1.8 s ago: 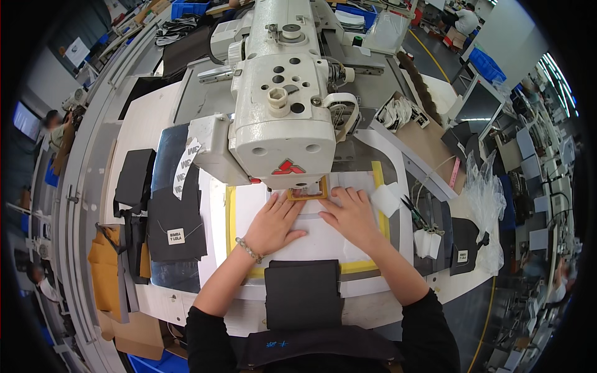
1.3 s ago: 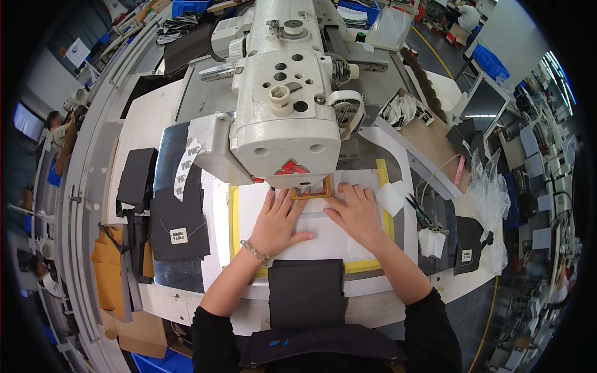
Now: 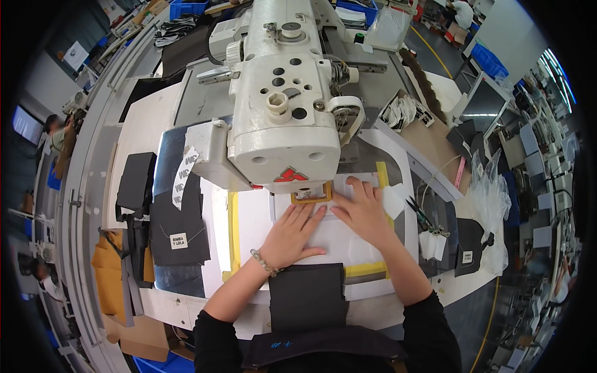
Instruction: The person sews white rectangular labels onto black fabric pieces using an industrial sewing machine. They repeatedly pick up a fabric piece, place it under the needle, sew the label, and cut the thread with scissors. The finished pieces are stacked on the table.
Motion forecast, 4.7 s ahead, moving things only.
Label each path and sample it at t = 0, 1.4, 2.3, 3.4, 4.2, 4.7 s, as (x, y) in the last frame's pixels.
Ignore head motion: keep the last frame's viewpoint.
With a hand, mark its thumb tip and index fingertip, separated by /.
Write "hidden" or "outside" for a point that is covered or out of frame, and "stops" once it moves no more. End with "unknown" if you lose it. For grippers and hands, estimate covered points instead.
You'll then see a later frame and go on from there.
left hand: (325, 252)/(323, 207) (328, 233)/(323, 199) (331, 230)/(327, 196) (321, 279)/(323, 275) (320, 278)/(328, 266) (321, 281)/(327, 268)
right hand: (336, 211)/(333, 194) (334, 214)/(333, 202) (349, 254)/(347, 230) (352, 270)/(346, 264) (354, 278)/(346, 272) (356, 279)/(346, 271)

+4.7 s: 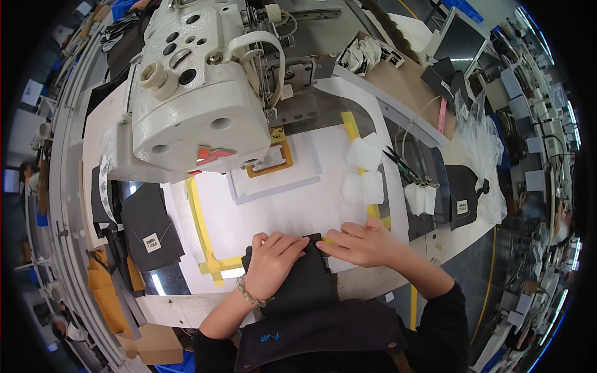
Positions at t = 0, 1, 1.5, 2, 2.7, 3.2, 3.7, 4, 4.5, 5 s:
black fabric piece: (300, 278) (298, 283) (310, 254) (339, 192) (331, 168) (288, 166) (272, 164) (267, 164) (268, 165) (266, 170)
left hand: (301, 255)/(305, 240) (286, 255)/(283, 248) (316, 238)/(298, 201) (310, 219)/(325, 204) (287, 200)/(295, 192) (254, 195)/(258, 187) (248, 195)/(252, 183) (247, 198)/(249, 187) (246, 200)/(240, 194) (248, 202)/(242, 199)
right hand: (338, 248)/(326, 242) (334, 264)/(308, 267) (336, 244)/(316, 229) (367, 199)/(363, 168) (360, 180)/(361, 146) (321, 191)/(311, 164) (311, 177)/(302, 166) (311, 176)/(303, 166) (312, 179)/(301, 169) (318, 183)/(307, 174)

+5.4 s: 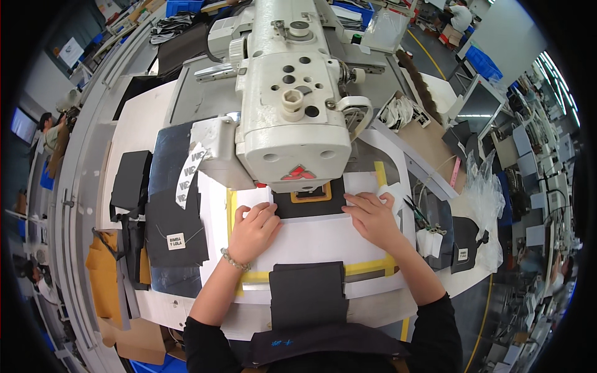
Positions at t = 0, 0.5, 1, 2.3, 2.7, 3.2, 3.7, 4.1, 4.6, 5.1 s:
bunch of white labels: (399, 111) (399, 111) (399, 111) (399, 107) (399, 108) (400, 112) (417, 132) (409, 131) stops
left hand: (278, 224)/(275, 222) (276, 224)/(273, 221) (276, 224)/(278, 214) outside outside (316, 337)/(316, 330) (302, 315)/(309, 303) (303, 311)/(307, 297) (303, 308)/(311, 293) (303, 301)/(310, 289)
right hand: (355, 217)/(347, 210) (346, 205)/(340, 190) (341, 227)/(341, 208) (395, 112)/(404, 105) (397, 116)/(408, 108) (399, 123)/(405, 110) (427, 154)/(424, 142) (416, 146)/(421, 120) (415, 141)/(410, 129) (421, 133)/(428, 123)

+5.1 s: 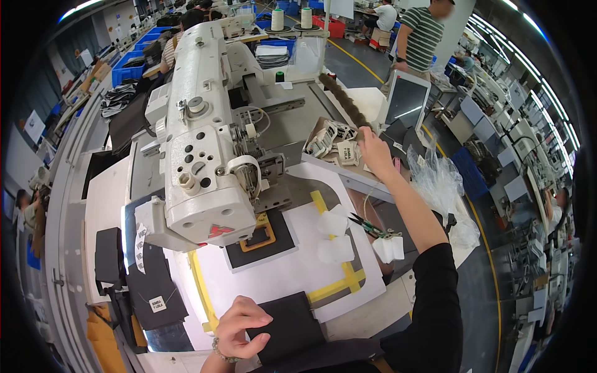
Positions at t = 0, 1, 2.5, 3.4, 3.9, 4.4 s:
white rectangular label: hidden (352, 160) (260, 236) (261, 235) hidden hidden
left hand: (268, 333)/(267, 321) (271, 337)/(270, 323) (253, 252)/(258, 242) (259, 253)/(258, 240) (264, 259)/(258, 240) (260, 261)/(238, 235)
right hand: (356, 148)/(361, 136) (349, 167)/(346, 156) (273, 241)/(266, 238) (277, 244)/(269, 237) (282, 253)/(266, 236) (277, 254)/(258, 240)

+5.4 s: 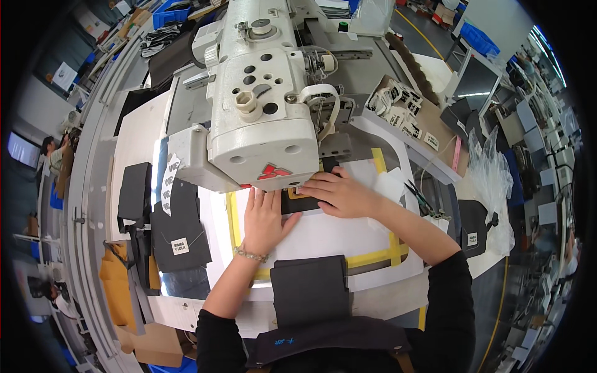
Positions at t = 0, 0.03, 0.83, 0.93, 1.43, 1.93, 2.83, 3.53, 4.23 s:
left hand: (298, 214)/(277, 184) (298, 214)/(277, 184) (297, 216)/(275, 185) (297, 215)/(275, 184) (298, 217)/(276, 189) (300, 217)/(278, 188) (301, 206)/(279, 180) (274, 213)/(260, 192) (284, 205)/(294, 194)
right hand: (321, 206)/(304, 191) (321, 206)/(304, 191) (318, 203)/(303, 191) (318, 202)/(303, 190) (320, 204)/(303, 192) (321, 206)/(304, 193) (322, 194)/(305, 182) (317, 214)/(302, 204) (318, 209)/(309, 200)

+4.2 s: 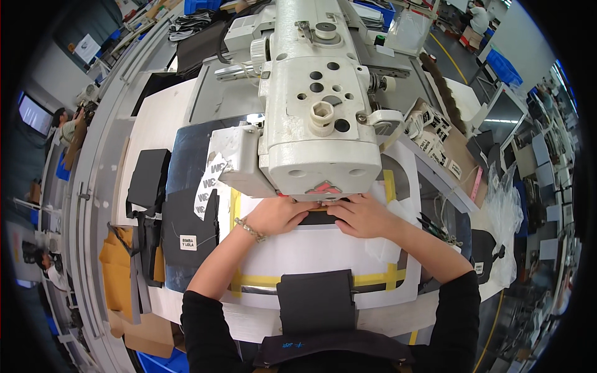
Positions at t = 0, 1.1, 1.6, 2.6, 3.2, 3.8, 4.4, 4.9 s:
black fabric piece: (317, 214) (317, 214) (317, 214) (333, 205) (327, 213) (319, 245) (300, 245) (290, 267)
white rectangular label: (323, 202) (323, 202) (323, 202) (323, 202) (333, 214) (325, 258) (311, 260) (305, 277)
green-handled thread snips: (433, 228) (433, 228) (433, 228) (433, 228) (433, 228) (433, 228) (445, 216) (395, 234)
left hand: (306, 214)/(317, 205) (300, 205)/(308, 195) (297, 204)/(299, 197) (300, 220)/(304, 212) (298, 233)/(303, 225) (286, 281)/(295, 273) (275, 277)/(278, 276) (298, 310)/(308, 304)
right hand: (339, 223)/(331, 213) (340, 216)/(329, 208) (339, 217)/(325, 206) (361, 224)/(358, 208) (361, 227)/(357, 220) (393, 255)/(395, 241) (452, 223)/(453, 214) (400, 238)/(395, 223)

